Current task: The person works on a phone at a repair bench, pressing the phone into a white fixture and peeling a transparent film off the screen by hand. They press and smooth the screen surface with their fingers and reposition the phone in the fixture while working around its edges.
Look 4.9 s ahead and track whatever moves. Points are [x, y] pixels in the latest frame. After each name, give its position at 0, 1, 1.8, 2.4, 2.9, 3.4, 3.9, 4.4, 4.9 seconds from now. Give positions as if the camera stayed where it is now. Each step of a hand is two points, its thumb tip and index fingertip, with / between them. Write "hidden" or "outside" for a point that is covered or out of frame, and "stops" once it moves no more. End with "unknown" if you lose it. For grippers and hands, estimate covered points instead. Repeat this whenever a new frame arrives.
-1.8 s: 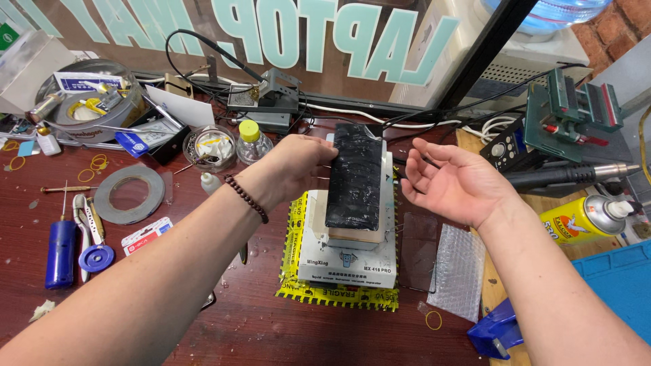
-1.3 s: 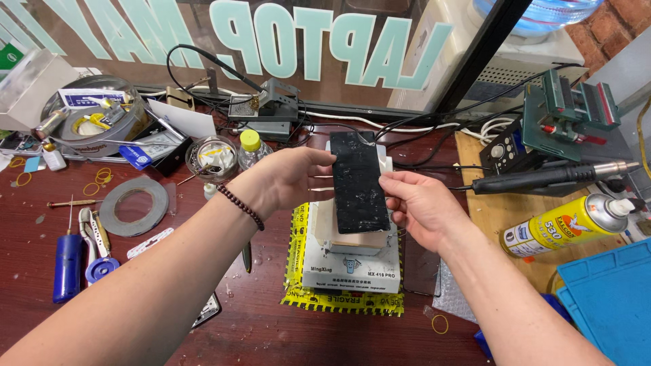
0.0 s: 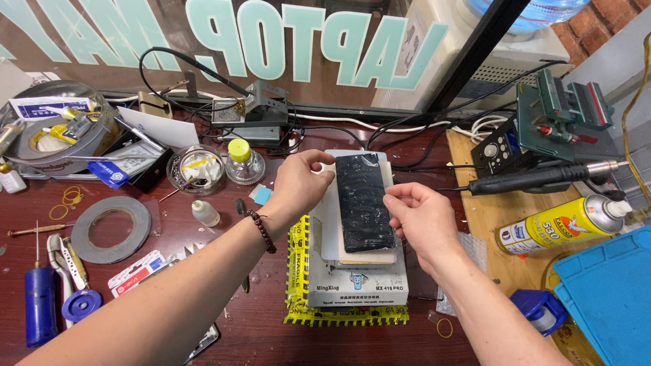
left hand: [329, 175]/[329, 162] [336, 177]/[332, 159] [325, 173]/[330, 160] [336, 183]/[336, 168] [338, 193]/[336, 169] [336, 193]/[334, 168] stops
right hand: [385, 199]/[384, 196] [387, 207]/[385, 198] [382, 197]/[387, 193] [387, 209]/[389, 199] [386, 220]/[379, 213] [390, 255]/[386, 247] [393, 258]/[385, 248] [414, 245]/[403, 244] [385, 251]/[394, 243]

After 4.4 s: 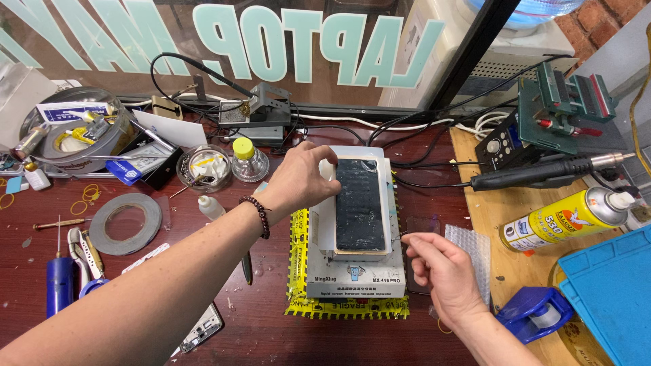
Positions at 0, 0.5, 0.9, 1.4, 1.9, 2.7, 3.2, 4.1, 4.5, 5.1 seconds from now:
left hand: [334, 187]/[332, 164] [334, 186]/[332, 163] [335, 187]/[331, 163] [334, 186]/[330, 170] [335, 186]/[332, 175] [351, 238]/[327, 182] [351, 238]/[326, 182] [354, 237]/[331, 180] stops
right hand: [415, 240]/[403, 240] [385, 246]/[395, 239] [396, 247]/[398, 249] [362, 257]/[369, 241] [364, 263]/[370, 242] [371, 269]/[369, 240] [374, 283]/[372, 239] [356, 184]/[360, 166] [354, 181]/[364, 158] [354, 180]/[363, 158]

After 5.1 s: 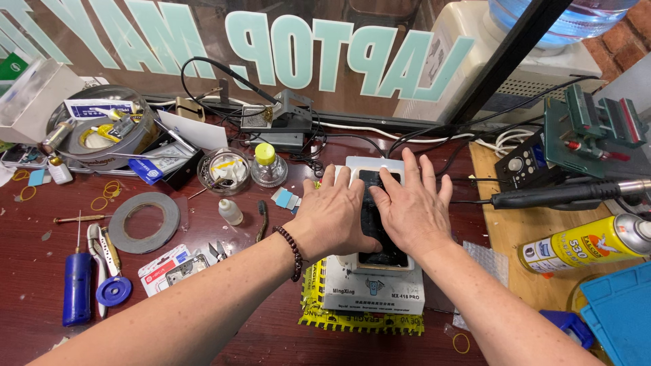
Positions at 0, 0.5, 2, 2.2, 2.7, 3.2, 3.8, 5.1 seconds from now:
left hand: [374, 251]/[352, 195] [375, 252]/[352, 193] [370, 254]/[361, 216] [371, 254]/[364, 215] [371, 254]/[371, 220] [376, 253]/[364, 248] [373, 254]/[363, 249] [369, 248]/[358, 178]
right hand: [373, 191]/[383, 170] [382, 196]/[392, 173] [420, 218]/[393, 185] [423, 193]/[404, 167] [424, 193]/[404, 177] [417, 210]/[398, 189] [425, 202]/[405, 184] [419, 212]/[387, 179]

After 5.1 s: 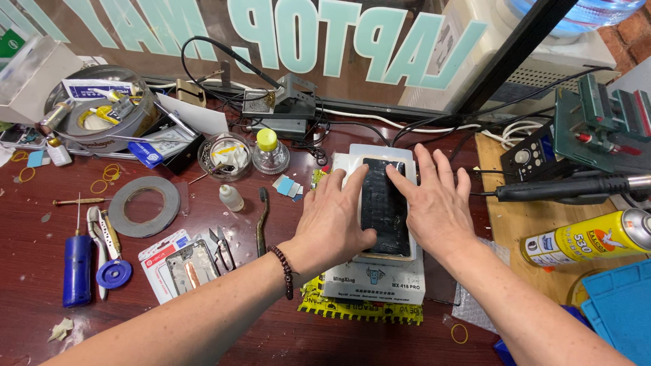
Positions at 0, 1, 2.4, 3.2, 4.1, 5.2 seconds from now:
right hand: [421, 203]/[391, 169] [412, 195]/[388, 160] [406, 191]/[377, 169] [408, 153]/[452, 132] [388, 170]/[440, 137] [401, 180]/[445, 148]

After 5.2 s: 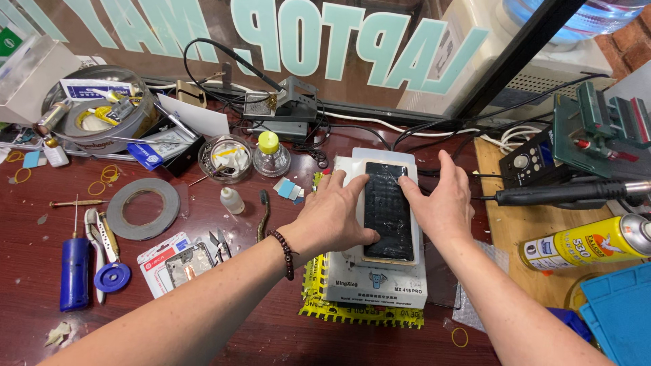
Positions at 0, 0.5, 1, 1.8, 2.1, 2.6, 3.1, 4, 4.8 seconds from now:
left hand: [372, 243]/[363, 176] [374, 242]/[361, 174] [375, 246]/[366, 237] [369, 235]/[366, 228] [363, 235]/[359, 225] [359, 232]/[350, 227] [358, 234]/[331, 203] [360, 242]/[335, 199] [360, 244]/[336, 199]
right hand: [402, 183]/[446, 152] [400, 173]/[445, 143] [401, 180]/[451, 152] [396, 219]/[443, 182] [403, 215]/[438, 182] [408, 213]/[433, 188] [398, 198]/[410, 170] [372, 184]/[386, 159] [360, 190]/[376, 166]

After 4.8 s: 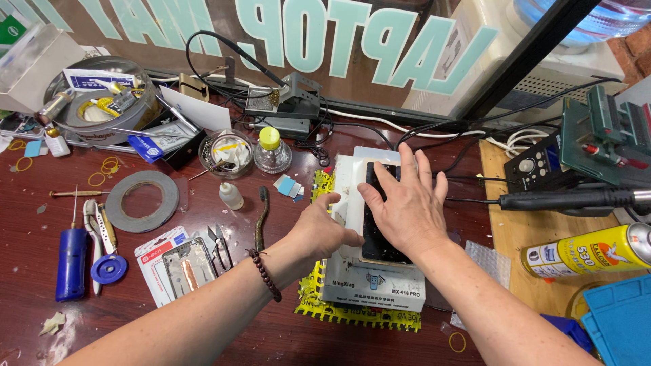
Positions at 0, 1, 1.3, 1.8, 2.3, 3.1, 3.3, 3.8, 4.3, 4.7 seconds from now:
left hand: [359, 245]/[336, 198] [346, 233]/[343, 223] [351, 229]/[346, 224] [354, 227]/[351, 226] [306, 200]/[304, 194] [361, 157]/[352, 161] [370, 161]/[358, 163] stops
right hand: [360, 190]/[378, 166] [358, 190]/[384, 163] [384, 180]/[382, 165] [390, 175]/[388, 146] [393, 174]/[399, 158] [386, 174]/[395, 157] [367, 182]/[388, 158] [374, 187]/[389, 157] [370, 194]/[381, 165] [361, 194]/[374, 163]

